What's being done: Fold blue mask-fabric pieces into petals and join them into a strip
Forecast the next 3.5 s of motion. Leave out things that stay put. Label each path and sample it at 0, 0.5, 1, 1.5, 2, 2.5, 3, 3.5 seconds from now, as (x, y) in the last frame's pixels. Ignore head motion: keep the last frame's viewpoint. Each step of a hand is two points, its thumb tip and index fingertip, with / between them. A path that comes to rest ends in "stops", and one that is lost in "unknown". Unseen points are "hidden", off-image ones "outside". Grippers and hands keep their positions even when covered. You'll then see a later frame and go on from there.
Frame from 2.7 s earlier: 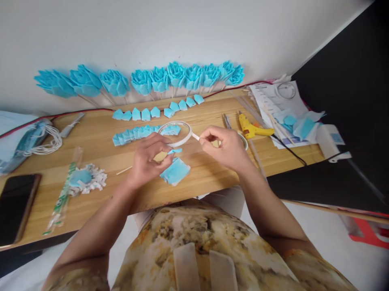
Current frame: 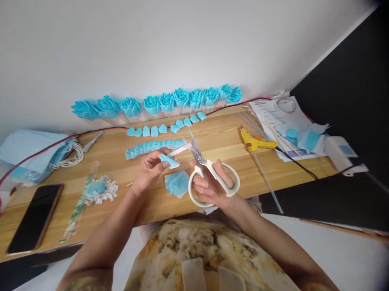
white tape roll: (177, 151) (184, 152) (186, 155) (186, 156) (185, 155) (177, 147) stops
white-handled scissors: (204, 163) (194, 179) (213, 150) (210, 151) (220, 143) (225, 144) (208, 164) (206, 162)
folded blue fabric petal: (170, 161) (174, 164) (182, 169) (182, 170) (177, 166) (168, 157) stops
small white tape piece: hidden hidden (205, 127) (201, 130) (214, 120) (214, 123) (190, 146) (189, 144)
left hand: (171, 163)/(166, 166) (179, 165)/(172, 167) (183, 172)/(178, 173) (184, 174)/(180, 174) (178, 170)/(173, 171) (169, 160)/(164, 161) (167, 160)/(161, 163) (168, 161)/(163, 165)
right hand: (213, 158)/(191, 166) (192, 192)/(181, 176) (200, 159)/(205, 143) (201, 159)/(203, 144) (204, 155)/(211, 138) (237, 150)/(210, 145) (219, 155)/(195, 171) (219, 151)/(190, 167)

